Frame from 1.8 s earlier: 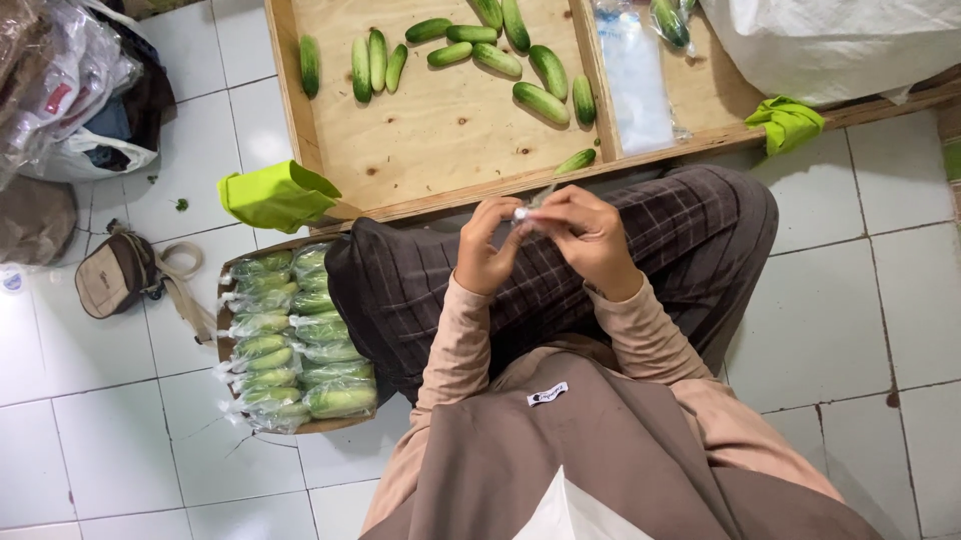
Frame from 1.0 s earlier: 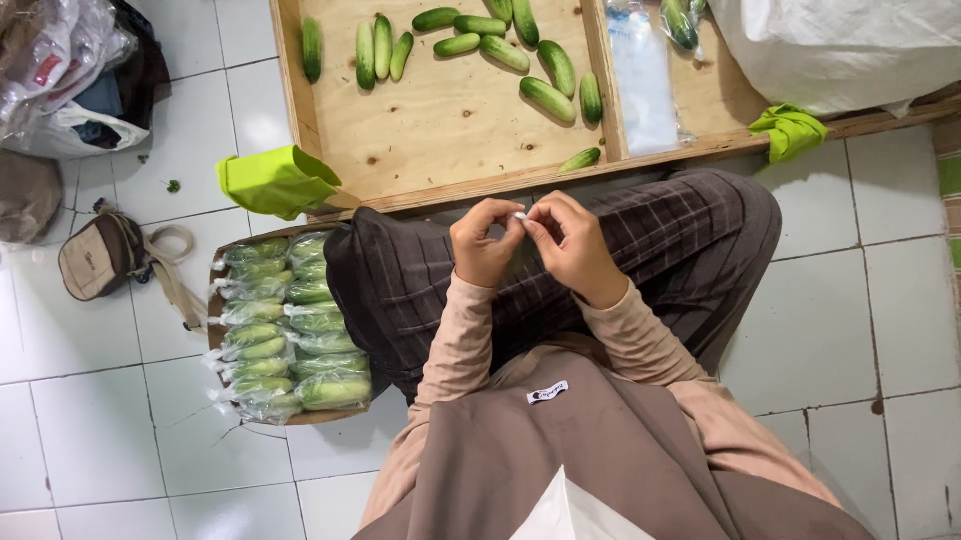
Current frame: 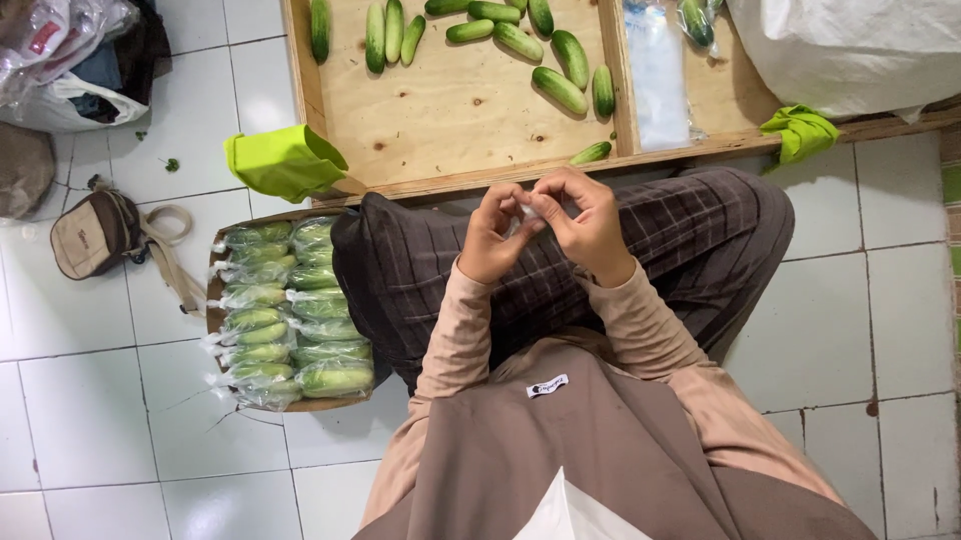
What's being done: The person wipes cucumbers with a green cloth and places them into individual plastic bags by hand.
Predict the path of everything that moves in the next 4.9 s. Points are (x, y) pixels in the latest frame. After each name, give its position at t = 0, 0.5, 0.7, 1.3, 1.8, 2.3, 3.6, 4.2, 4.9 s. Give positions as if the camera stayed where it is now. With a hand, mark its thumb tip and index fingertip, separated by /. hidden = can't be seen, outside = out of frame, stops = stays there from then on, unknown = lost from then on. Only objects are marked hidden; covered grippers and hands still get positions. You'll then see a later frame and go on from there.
cucumber in knotted plastic bag: (529, 233) (502, 232) (461, 219) (298, 266) (314, 284) (315, 286) (326, 307) stops
lime green cloth: (284, 162) (284, 162) (284, 162) (284, 162) (284, 162) (284, 162) (500, 191) (674, 190) (661, 188)
left hand: (541, 222)/(528, 199) (477, 193)/(465, 172) (425, 199)/(407, 190) (348, 285)/(328, 276) (356, 297)/(334, 293) (361, 300)/(338, 294) (465, 214)/(465, 205) (578, 171)/(573, 164) (584, 147)/(577, 137)
right hand: (530, 192)/(534, 202) (525, 160)/(499, 169) (456, 229)/(450, 192) (316, 288)/(303, 249) (337, 280)/(326, 269) (337, 280)/(337, 273) (530, 170)/(520, 140) (713, 168)/(708, 159) (693, 171)/(688, 166)

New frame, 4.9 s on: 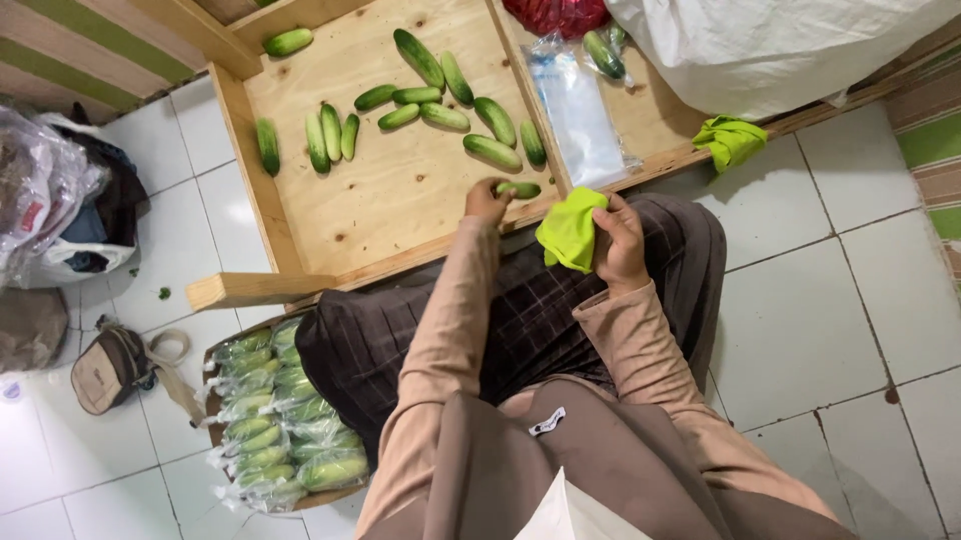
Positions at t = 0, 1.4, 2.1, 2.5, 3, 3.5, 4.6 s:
lime green cloth: (572, 229) (473, 276) (467, 272) (481, 274) (478, 267) (484, 259) (499, 274)
small green cucumber: (518, 191) (429, 257) (423, 259) (432, 276) (420, 264) (439, 261) (442, 249)
left hand: (517, 191)/(510, 182) (409, 243)/(420, 247) (407, 256)/(430, 252) (433, 268)/(441, 258) (437, 269)/(420, 250) (438, 263)/(442, 239) (432, 259)/(420, 226)
right hand: (596, 208)/(592, 204) (451, 289)/(451, 256) (414, 282)/(419, 245) (433, 240)/(440, 258) (435, 262)/(423, 245) (433, 232)/(433, 243) (480, 224)/(463, 237)

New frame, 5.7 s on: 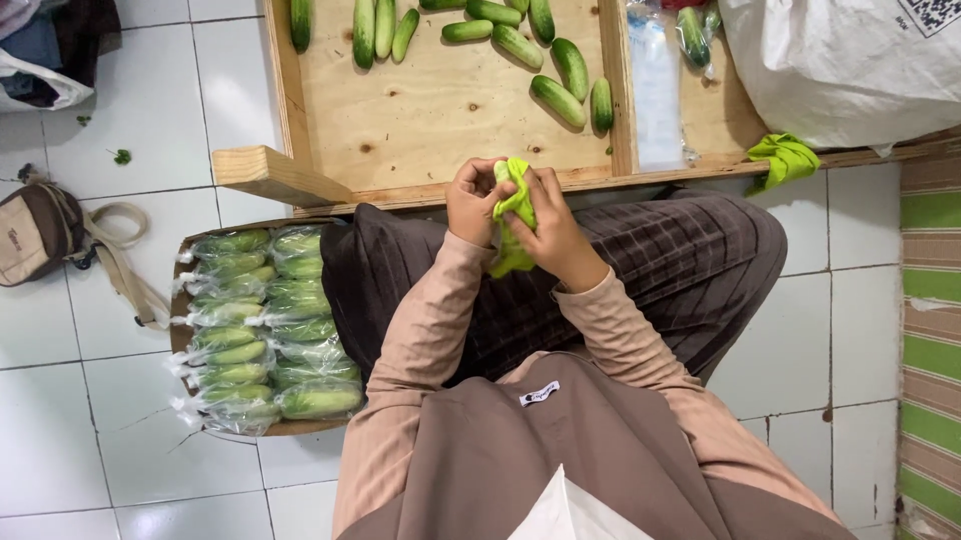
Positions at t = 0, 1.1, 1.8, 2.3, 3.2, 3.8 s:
lime green cloth: (514, 219) (524, 204) (526, 200) (542, 215) (543, 213) (528, 234)
small green cucumber: (506, 185) (512, 191) (511, 183) (517, 176) (531, 200) (525, 190)
left hand: (518, 183)/(501, 159) (512, 184)/(502, 174) (499, 168)/(485, 165) (506, 178)/(507, 150) (550, 207)/(545, 192) (521, 188)/(529, 174)
right hand: (507, 209)/(515, 161) (527, 212)/(518, 178) (512, 204)/(533, 197) (538, 197)/(543, 174) (563, 179)/(543, 194) (534, 196)/(514, 182)

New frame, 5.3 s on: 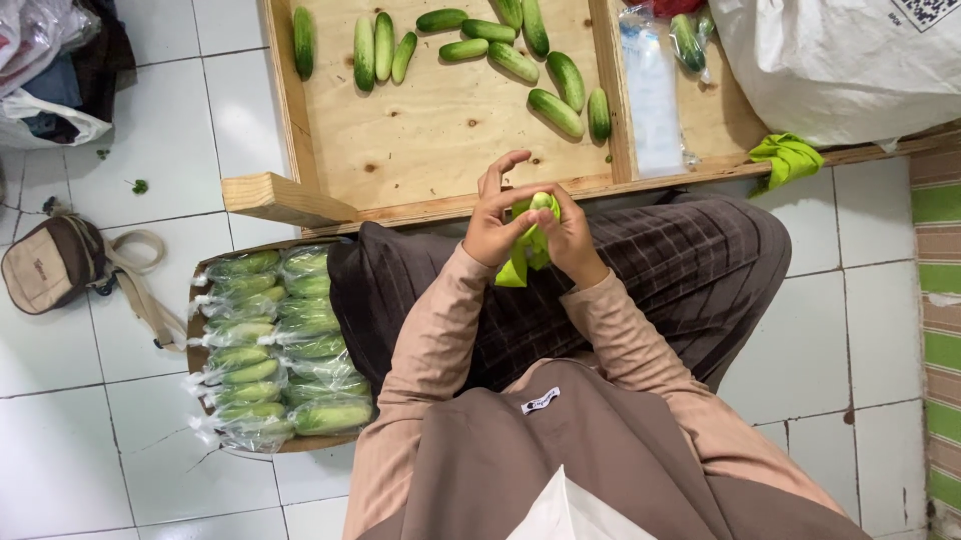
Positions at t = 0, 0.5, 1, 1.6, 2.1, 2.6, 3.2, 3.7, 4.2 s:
lime green cloth: (524, 245) (520, 244) (532, 219) (509, 214) (536, 214) (527, 249) (528, 254) (523, 247) (416, 226)
small green cucumber: (539, 210) (511, 200) (506, 195) (490, 191) (519, 185) (530, 205) (504, 205) (471, 225) (358, 244)
left hand: (544, 215)/(552, 186) (505, 197)/(498, 183) (512, 188)/(491, 185) (489, 171)/(476, 179) (514, 179)/(523, 162) (530, 203)/(536, 189) (509, 191)/(496, 186) (479, 201)/(465, 199) (383, 225)/(371, 221)
right hand: (540, 209)/(527, 199) (524, 218)/(501, 210) (568, 191)/(526, 170) (496, 224)/(507, 179) (531, 204)/(532, 229) (530, 210)/(527, 218) (519, 230)/(520, 256) (527, 224)/(523, 254) (429, 213)/(412, 187)

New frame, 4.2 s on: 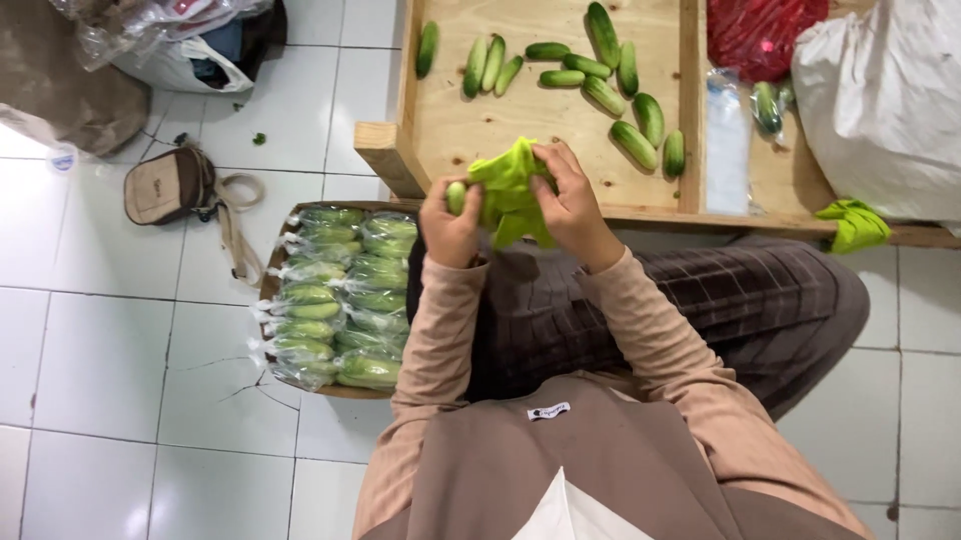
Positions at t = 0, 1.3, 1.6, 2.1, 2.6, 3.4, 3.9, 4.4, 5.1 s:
lime green cloth: (510, 191) (425, 128) stops
small green cucumber: (455, 198) (575, 188) (713, 200) (741, 216) (759, 209) (786, 202) (767, 204) (785, 199) (786, 201)
clear plastic bag: hidden hidden hidden hidden (725, 187) (727, 159) (713, 178) (670, 192) (644, 166)
left hand: (480, 186)/(471, 180) (577, 174)/(578, 169) (673, 164)/(691, 166) (738, 220)/(724, 193) (744, 213)/(737, 200) (715, 131)/(728, 136) (680, 158)/(707, 156) (699, 165)/(728, 186) (665, 124)/(680, 135)
right hand: (530, 174)/(522, 148) (576, 210)/(577, 156) (701, 205)/(717, 177) (732, 224)/(742, 204) (748, 216)/(757, 196) (782, 195)/(788, 185) (781, 195)/(760, 180) (803, 185)/(776, 166) (788, 206)/(754, 170)

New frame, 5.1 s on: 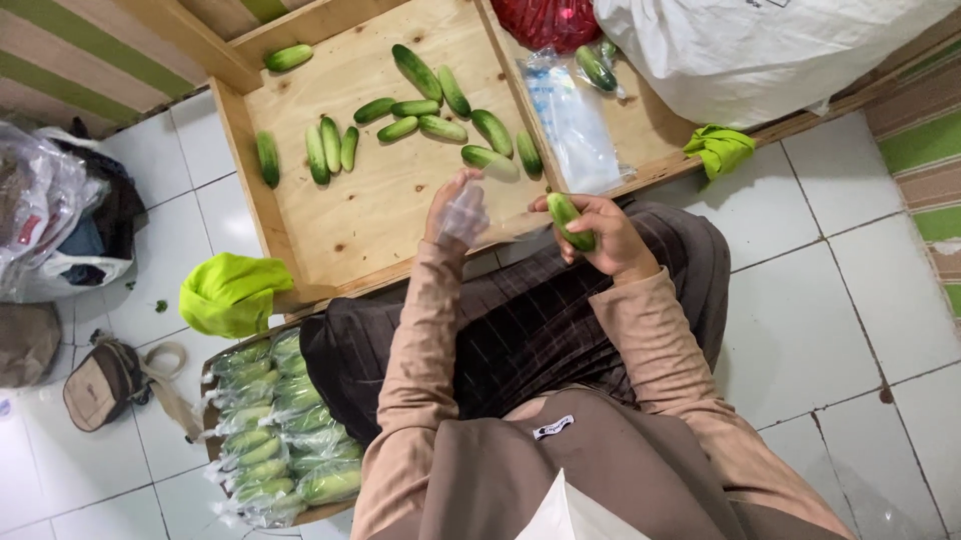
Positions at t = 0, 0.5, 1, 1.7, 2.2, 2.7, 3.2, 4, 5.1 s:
small green cucumber: (569, 220) (493, 233) (468, 224) (443, 236) (430, 242) (440, 241) (424, 241) (417, 251) (457, 315)
clear plastic bag: (464, 214) (458, 269) (443, 248) (414, 236) (416, 244) (414, 240) (411, 253) (416, 259) (457, 292)
left hand: (461, 173)/(483, 172) (388, 267)/(443, 214) (457, 259)/(446, 211) (432, 237)/(404, 229) (440, 239)/(416, 228) (435, 240)/(406, 229) (437, 249)/(424, 237) (395, 235)/(429, 217) (461, 255)/(457, 287)
right hand: (569, 228)/(534, 201) (493, 250)/(468, 225) (467, 240)/(447, 216) (440, 251)/(438, 210) (433, 248)/(420, 227) (446, 247)/(442, 222) (424, 249)/(409, 221) (415, 249)/(413, 217) (439, 285)/(434, 219)

